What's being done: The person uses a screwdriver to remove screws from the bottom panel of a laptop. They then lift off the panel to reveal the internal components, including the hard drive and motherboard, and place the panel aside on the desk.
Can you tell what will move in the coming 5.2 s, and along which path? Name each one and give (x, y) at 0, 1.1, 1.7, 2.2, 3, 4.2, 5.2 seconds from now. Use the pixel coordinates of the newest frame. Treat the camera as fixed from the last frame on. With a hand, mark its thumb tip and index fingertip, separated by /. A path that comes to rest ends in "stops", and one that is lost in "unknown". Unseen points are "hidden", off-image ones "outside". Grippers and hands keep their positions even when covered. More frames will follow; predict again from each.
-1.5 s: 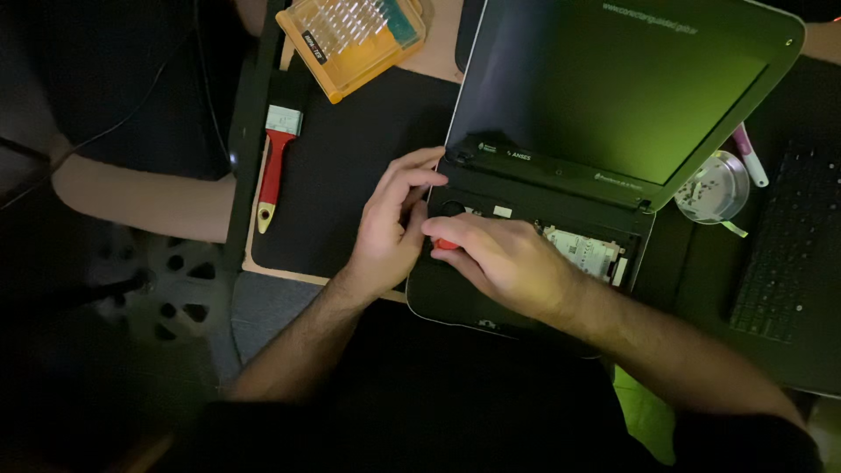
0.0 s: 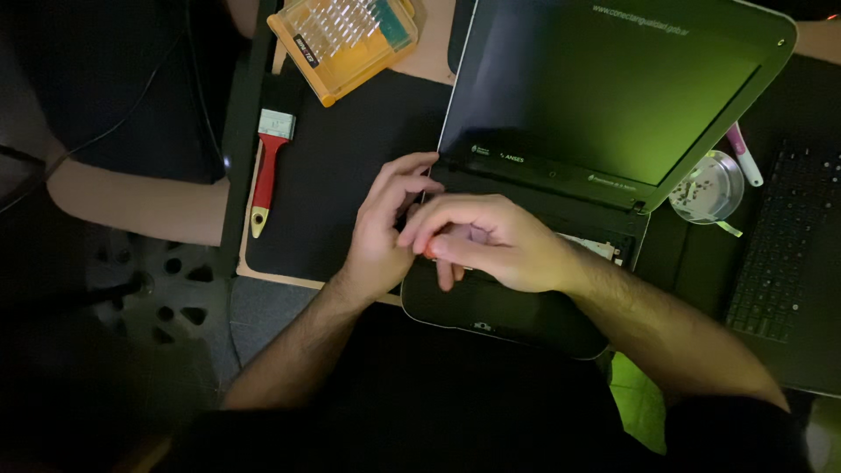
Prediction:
orange-handled screwdriver: (431, 250) (432, 255) (426, 252) (420, 253) (429, 248) (814, 199) (689, 231)
left hand: (425, 206)/(443, 186) (435, 212)/(446, 195) (449, 218)/(445, 192) (451, 222)/(444, 192) (449, 217)/(442, 193) (421, 203)/(442, 189) (418, 201)/(442, 191)
right hand: (429, 246)/(415, 251) (422, 268)/(406, 253) (424, 250)/(402, 245) (417, 249)/(397, 252) (422, 266)/(408, 245) (768, 201)/(787, 195) (662, 236)/(654, 247)

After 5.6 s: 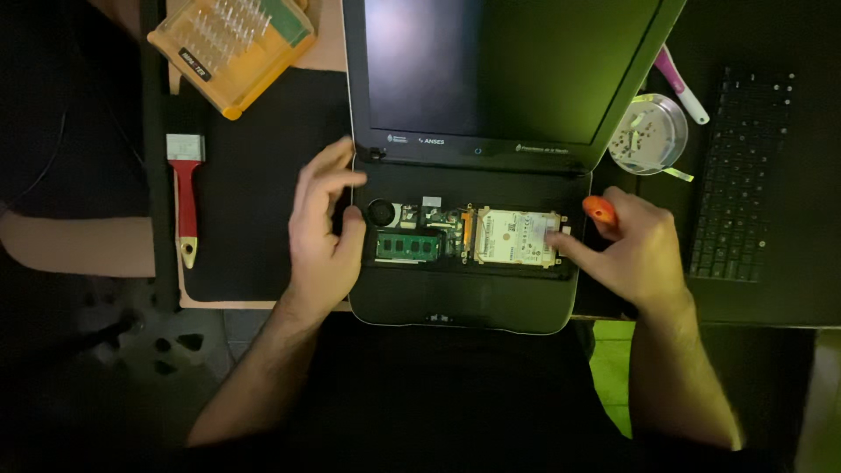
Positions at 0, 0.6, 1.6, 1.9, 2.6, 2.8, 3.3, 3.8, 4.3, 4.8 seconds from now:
orange-handled screwdriver: (601, 213) (654, 213) (678, 221) (672, 219) (654, 216) (638, 223) (583, 227) (549, 221) (535, 229) (528, 235)
left hand: (347, 209)/(364, 182) (341, 218)/(342, 205) (339, 209)/(337, 215) (343, 205)/(341, 205) (349, 207)/(361, 190) (350, 207)/(366, 180) (406, 221)/(408, 215) (429, 240)/(429, 224) (474, 261)/(462, 243) (478, 247)/(457, 245)
right hand: (553, 233)/(607, 233) (589, 232)/(630, 236) (592, 236)/(648, 232) (595, 233)/(641, 237) (573, 231)/(606, 213) (574, 222)/(602, 222) (545, 230)/(559, 215) (516, 218)/(536, 211) (508, 229)/(528, 220) (508, 234)/(531, 229)

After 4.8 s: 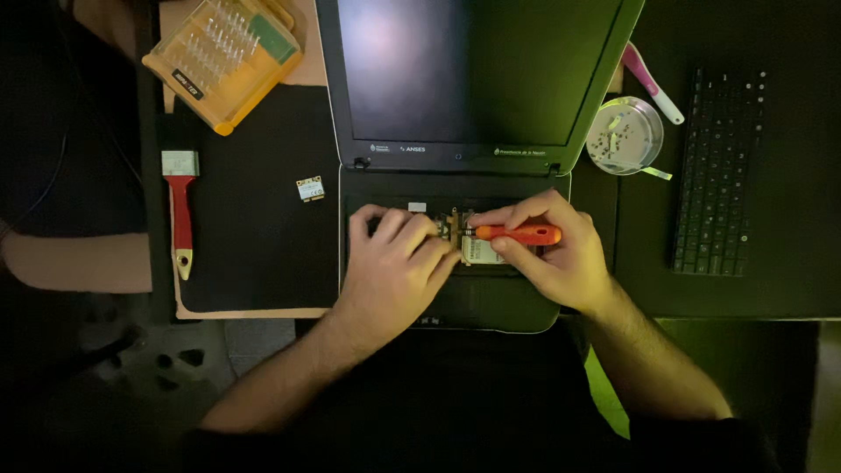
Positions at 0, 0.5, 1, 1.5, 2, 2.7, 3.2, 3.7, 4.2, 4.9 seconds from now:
orange-handled screwdriver: (510, 234) (516, 232) (511, 233) (488, 219) (466, 216) (462, 217) (460, 216) (465, 217) (463, 231) (461, 229)
left hand: (463, 248)/(443, 247) (410, 235)/(405, 241) (411, 246)/(416, 244) (441, 251)/(434, 246) (445, 245)/(445, 228) (449, 254)/(448, 229) stops
right hand: (490, 234)/(512, 228) (493, 233)/(508, 229) (483, 240)/(504, 240) (478, 218)/(475, 208) (477, 214)/(475, 214) (473, 213)/(472, 215) (470, 214)/(470, 212) (477, 216)/(477, 213) (472, 235)/(471, 232) (470, 234)/(471, 230)

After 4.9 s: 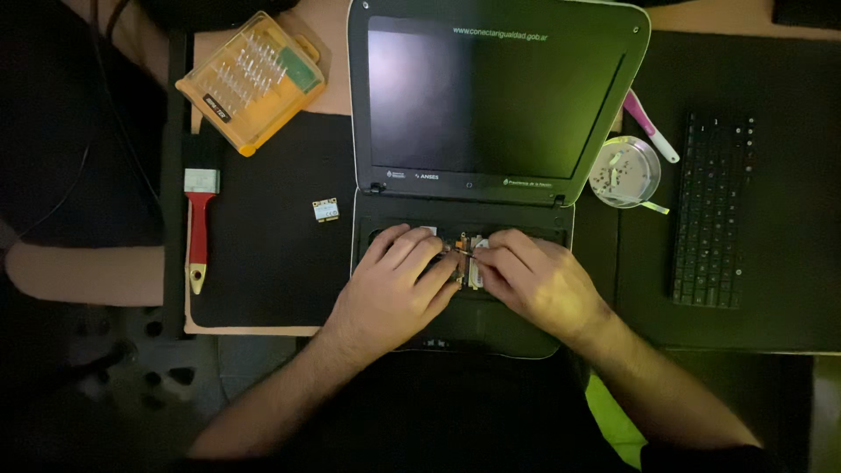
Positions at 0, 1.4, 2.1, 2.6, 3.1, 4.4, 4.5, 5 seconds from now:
orange-handled screwdriver: (470, 255) (467, 243) (494, 249) (565, 269) (562, 271) (608, 262) (597, 260) (570, 254)
hard drive in caddy: (477, 267) (477, 267) (477, 267) (477, 267) (514, 261) (541, 278) (532, 282) (393, 274)
left hand: (455, 280)/(459, 256) (454, 282)/(455, 262) (453, 282)/(455, 262) (455, 280)/(458, 258) (457, 279)/(459, 256) (463, 282)/(464, 242) (479, 288)/(484, 244) (374, 273)/(372, 242)
right hand: (479, 259)/(481, 256) (466, 249)/(469, 239) (479, 253)/(479, 241) (530, 268)/(562, 261) (541, 257)/(551, 259) (572, 256)/(577, 228) (555, 258)/(562, 226) (530, 256)/(524, 234)

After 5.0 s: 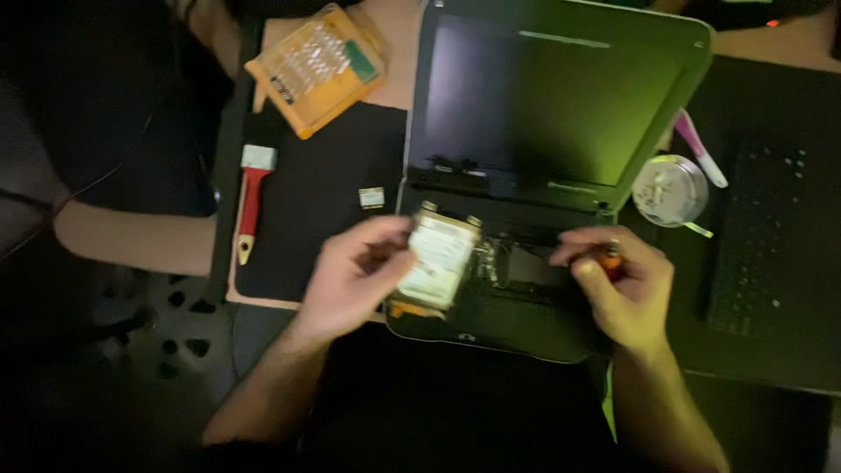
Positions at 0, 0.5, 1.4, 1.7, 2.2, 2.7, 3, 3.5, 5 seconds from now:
orange-handled screwdriver: (611, 261) (612, 247) (609, 247) (609, 249) (607, 253) (559, 258) (550, 249) (689, 262) (730, 267)
hard drive in caddy: (438, 261) (326, 206) stops
small wireless card: (372, 197) (372, 197) (347, 203) (329, 203) (323, 209) (317, 215) stops
round metal dish of screws: (670, 192) (670, 192) (670, 192) (670, 192) (670, 192) (670, 192) (670, 192) (670, 192) (689, 218)
left hand: (413, 260)/(413, 231) (307, 205)/(288, 167) (351, 209)/(343, 196) (341, 210)/(328, 196) (372, 237)/(361, 221) (402, 254)/(413, 207) (407, 251)/(410, 207) (424, 250)/(429, 219) (466, 264)/(451, 198)
right hand: (571, 259)/(565, 238) (584, 235)/(578, 238) (579, 239)/(575, 242) (579, 239)/(574, 240) (577, 245)/(576, 234) (526, 267)/(552, 237) (534, 249)/(544, 232) (673, 256)/(701, 253) (714, 262)/(727, 266)

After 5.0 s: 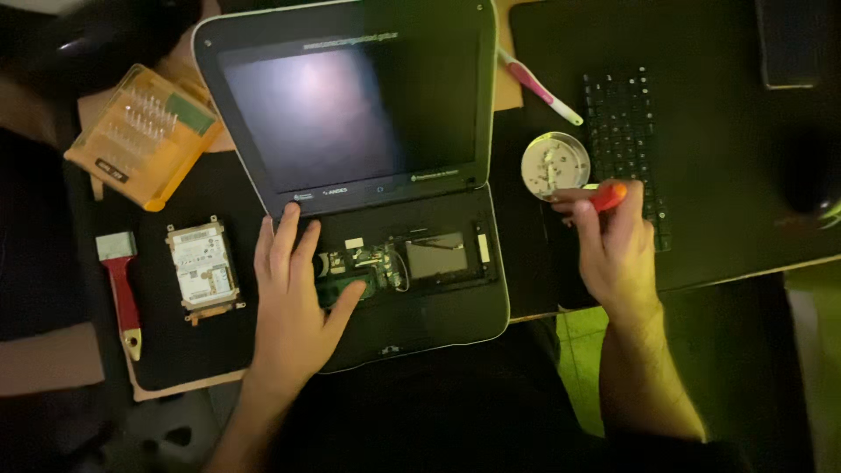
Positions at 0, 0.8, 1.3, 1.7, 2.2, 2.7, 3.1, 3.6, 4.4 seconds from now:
orange-handled screwdriver: (602, 200) (662, 202) (551, 196) (546, 192) (549, 193) (526, 188) (510, 180) (535, 173) (524, 167)
round metal dish of screws: (555, 166) (622, 162) stops
left hand: (362, 281)/(319, 224) (357, 283)/(315, 228) (353, 283)/(306, 224) (348, 279)/(304, 221) (347, 274)/(308, 219) (347, 271)/(306, 219) (346, 273)/(306, 221) (329, 269)/(282, 217) (325, 276)/(278, 220)
right hand: (586, 200)/(600, 199) (644, 199)/(664, 198) (528, 198)/(557, 183) (526, 194)/(556, 184) (527, 188)/(553, 183) (503, 189)/(526, 177) (488, 190)/(501, 177) (511, 177)/(525, 165) (496, 182)/(514, 158)

